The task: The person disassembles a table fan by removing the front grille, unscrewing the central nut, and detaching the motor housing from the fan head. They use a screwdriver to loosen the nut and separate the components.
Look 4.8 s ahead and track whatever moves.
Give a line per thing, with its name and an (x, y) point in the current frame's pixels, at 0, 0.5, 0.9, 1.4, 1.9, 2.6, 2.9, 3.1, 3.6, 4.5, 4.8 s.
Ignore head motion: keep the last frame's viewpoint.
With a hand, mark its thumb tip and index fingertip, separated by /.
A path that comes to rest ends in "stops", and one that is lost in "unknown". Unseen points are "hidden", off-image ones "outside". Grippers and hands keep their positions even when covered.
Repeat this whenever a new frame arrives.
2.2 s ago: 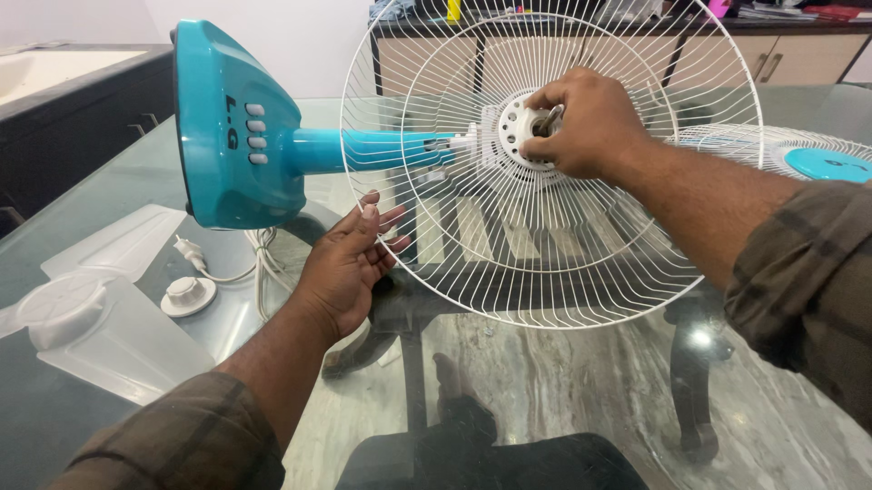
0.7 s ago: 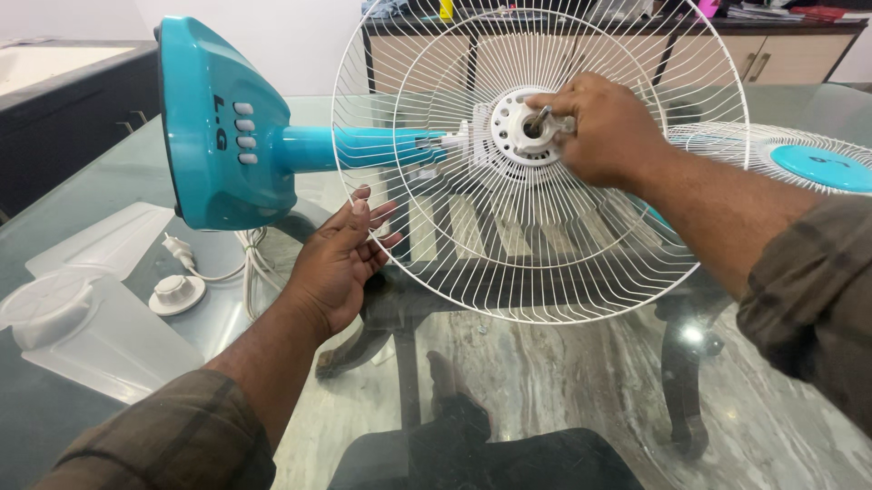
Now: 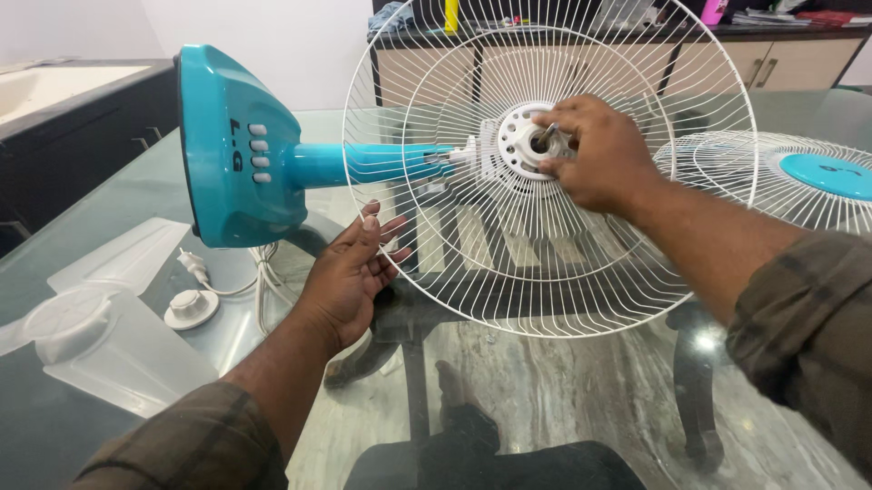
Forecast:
teal table fan body with white motor: (341, 165) (341, 165) (341, 165) (341, 165) (343, 168) (347, 173) (348, 178) (349, 178) (351, 178) (353, 179) (356, 182)
white wire rear grille: (540, 142) (540, 141) (542, 141) (545, 150) (544, 147) (548, 160) (553, 173) (556, 176) (555, 177) (568, 196) (568, 199)
white plastic ring nut: (550, 140) (548, 136) (547, 138) (548, 148) (551, 144) (560, 161) (566, 174) (568, 176) (573, 175) (758, 134) (810, 188)
left hand: (372, 219)/(380, 207) (371, 216)/(381, 204) (372, 214)/(382, 204) (374, 220)/(380, 212) (381, 230)/(394, 203) (375, 220)/(390, 199) (374, 235)/(390, 216) (376, 241)/(394, 219) (372, 234)/(393, 220) (371, 239)/(396, 236) (368, 245)/(395, 242)
right hand: (542, 169)/(537, 127) (516, 162)/(554, 115) (541, 170)/(523, 140) (544, 167)/(528, 160) (531, 179)/(560, 134) (556, 198)/(549, 143) (567, 212)/(558, 157) (569, 220)/(548, 159) (551, 208)/(557, 182) (760, 96)/(775, 101) (822, 129)/(812, 158)

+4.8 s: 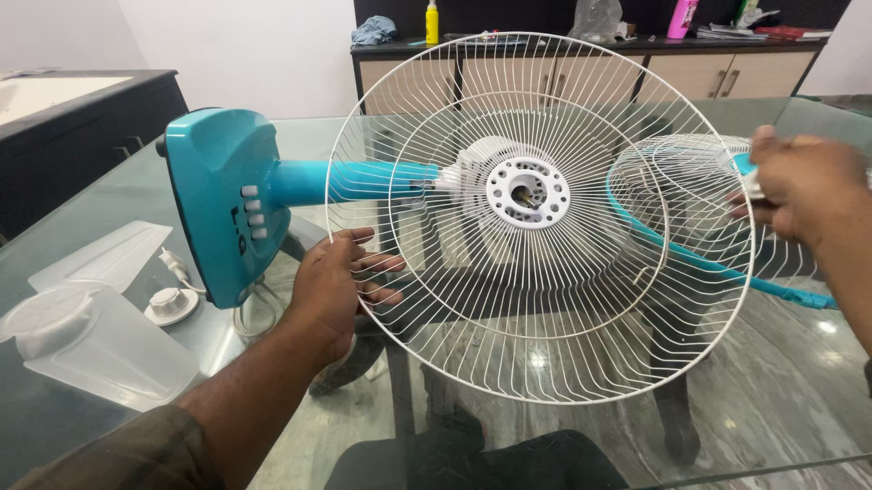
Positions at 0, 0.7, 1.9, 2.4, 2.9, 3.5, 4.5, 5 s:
teal table fan body with white motor: (330, 181) (328, 180) (367, 156) (376, 153) stops
white wire rear grille: (529, 195) (530, 197) (518, 193) (524, 186) (518, 158) (454, 93) (121, 119) (159, 145)
white plastic ring nut: (749, 184) (716, 207) (707, 185) (703, 217) (691, 209) (650, 155) (570, 250) (566, 251)
left hand: (342, 240)/(369, 238) (337, 220)/(354, 234) (317, 174)/(258, 161) (328, 191)/(282, 181) (309, 153)/(336, 185) (264, 140)/(296, 127) (79, 143)/(69, 180) (164, 168)/(119, 201)
right hand: (755, 130)/(751, 156) (709, 202)/(706, 178) (708, 185)/(676, 149) (707, 212)/(685, 184) (697, 201)/(677, 173) (694, 92)/(631, 130) (558, 222)/(553, 238) (555, 223)/(550, 237)

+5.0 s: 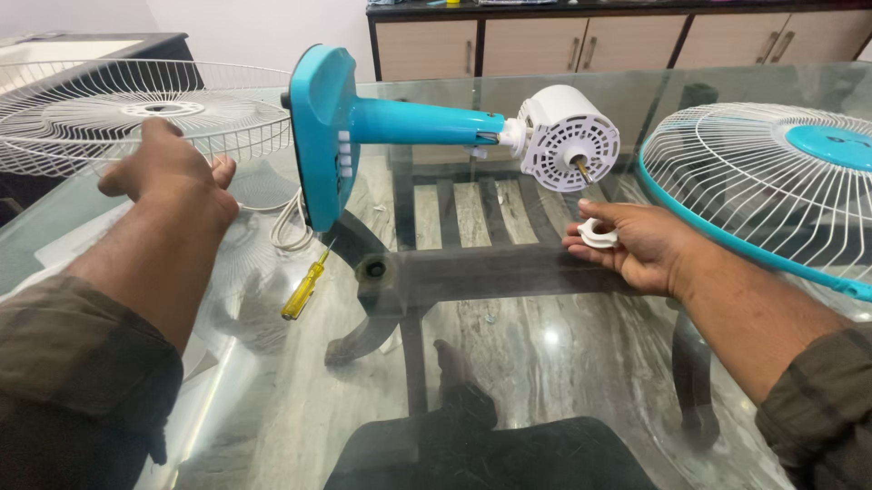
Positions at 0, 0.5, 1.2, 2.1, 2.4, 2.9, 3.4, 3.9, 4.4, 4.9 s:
teal table fan body with white motor: (399, 121) (399, 121) (399, 121) (399, 121) (399, 121) (399, 121) (414, 114) (437, 115) (457, 108) (460, 107)
white wire rear grille: (158, 112) (186, 71) (226, 150) stops
white plastic ring nut: (598, 234) (593, 233) (600, 229) (421, 230) (315, 165) (267, 181) (223, 195) stops
yellow screwdriver: (308, 284) (308, 284) (308, 284) (308, 284) (308, 284) (308, 284) (308, 284) (308, 284) (308, 284) (349, 300)
left hand: (165, 137)/(121, 172) (226, 138)/(194, 157) (216, 169)/(232, 200) (404, 229)/(410, 228) (295, 164)/(291, 164) (234, 156)/(226, 159) (372, 175)/(314, 103) (393, 199)/(324, 114) (360, 208)/(328, 168) (366, 256)/(357, 254)
right hand: (586, 202)/(579, 218) (581, 202)/(574, 217) (597, 211)/(582, 213) (411, 222)/(405, 220) (442, 228)/(442, 226) (497, 233)/(496, 230) (611, 155)/(595, 188) (626, 180)/(622, 196) (629, 175)/(617, 199) (607, 188)/(629, 202)

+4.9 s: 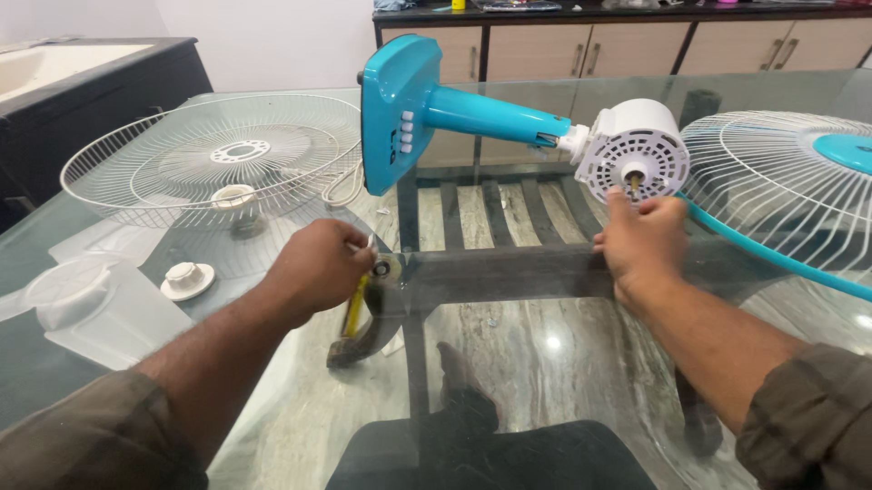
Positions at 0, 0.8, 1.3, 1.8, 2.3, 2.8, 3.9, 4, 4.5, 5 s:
yellow screwdriver: (358, 297) (682, 146) (660, 156) (746, 169) (731, 168) (697, 182) (728, 200) (724, 198) (702, 134) (708, 134)
front grille with teal rim: (823, 182) (823, 182) (823, 182) (821, 169) (854, 165) stops
left hand: (374, 255)/(364, 254) (405, 175)/(340, 121) (412, 164)/(368, 114) (355, 201)/(320, 171) (355, 205)/(312, 172) (361, 205)/(319, 170) (359, 208)/(349, 203) stops
right hand: (609, 191)/(630, 205) (623, 172)/(655, 182) (621, 186)/(628, 189) (681, 199)/(725, 201) (674, 182)/(696, 196) (645, 196)/(638, 201) (669, 202)/(696, 223) (668, 199)/(693, 224) (648, 203)/(687, 135) (655, 201)/(692, 147)

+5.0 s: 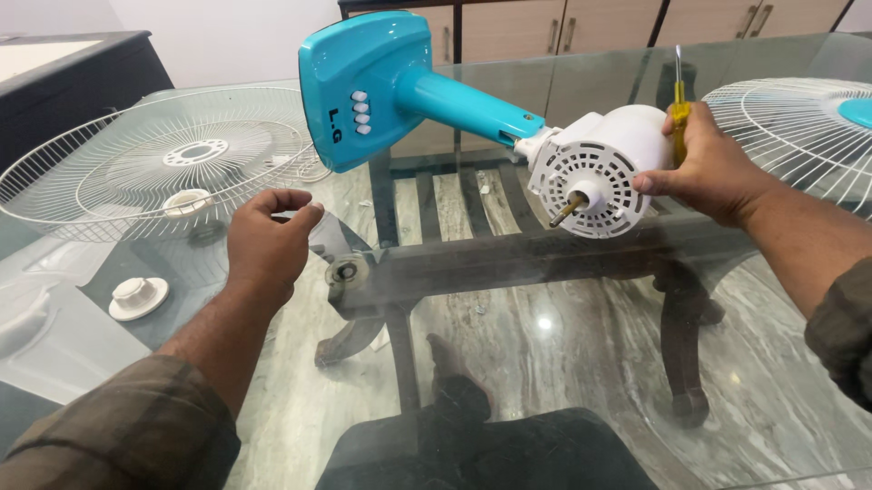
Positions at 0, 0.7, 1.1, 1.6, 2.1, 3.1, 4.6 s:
teal table fan body with white motor: (443, 101) (491, 91) (458, 86) (446, 87) (450, 90) (441, 103) (445, 98)
yellow screwdriver: (680, 114) (708, 124) (648, 114) (643, 111) (661, 115) (489, 234) (508, 207)
left hand: (320, 208)/(310, 203) (318, 213)/(310, 209) (330, 221)/(323, 219) (293, 224)/(251, 203) (303, 226)/(278, 211) (480, 286)/(477, 273) (482, 228)/(488, 224)
right hand: (630, 186)/(669, 125) (609, 187)/(699, 145) (561, 180)/(643, 138) (570, 175)/(640, 128) (593, 178)/(654, 134) (480, 216)/(459, 238) (670, 161)/(652, 190)

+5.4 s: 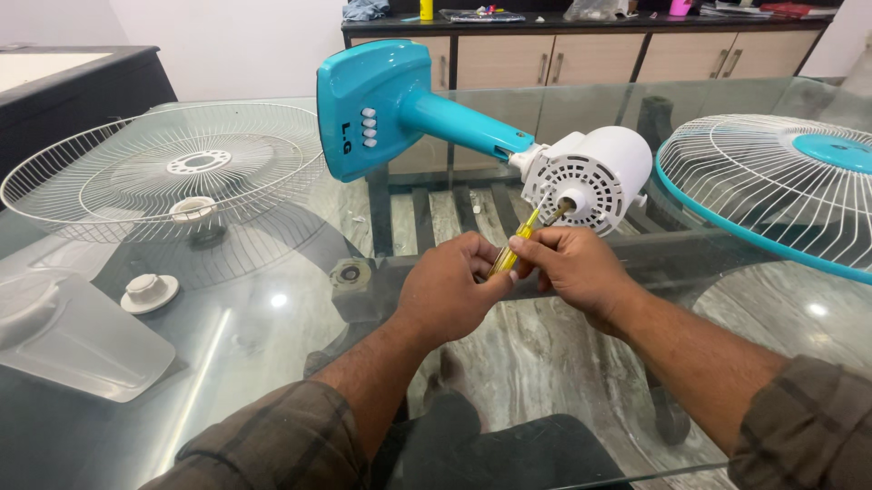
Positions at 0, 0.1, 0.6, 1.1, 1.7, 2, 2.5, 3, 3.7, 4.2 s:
teal table fan body with white motor: (446, 118) (446, 118) (446, 118) (442, 118) (446, 120) (463, 110) (486, 104) (487, 107) (469, 122) (451, 124)
yellow screwdriver: (520, 240) (518, 241) (445, 206) (447, 204) (448, 204) (447, 203) (447, 203) (444, 204) (405, 199) (482, 241)
left hand: (509, 280)/(492, 270) (505, 287)/(496, 268) (460, 234)/(464, 246) (463, 231)/(465, 243) (463, 229)/(465, 241) (464, 229)/(466, 239) (464, 230)/(467, 240) (462, 230)/(465, 242) (421, 205)/(432, 231) (497, 244)/(486, 277)
right hand: (515, 241)/(514, 266) (512, 248)/(511, 270) (550, 241)/(551, 158) (553, 235)/(558, 208) (557, 230)/(554, 207) (537, 219)/(544, 199) (545, 220)/(592, 138) (615, 179)/(668, 161) (508, 229)/(562, 219) (479, 187)/(493, 226)

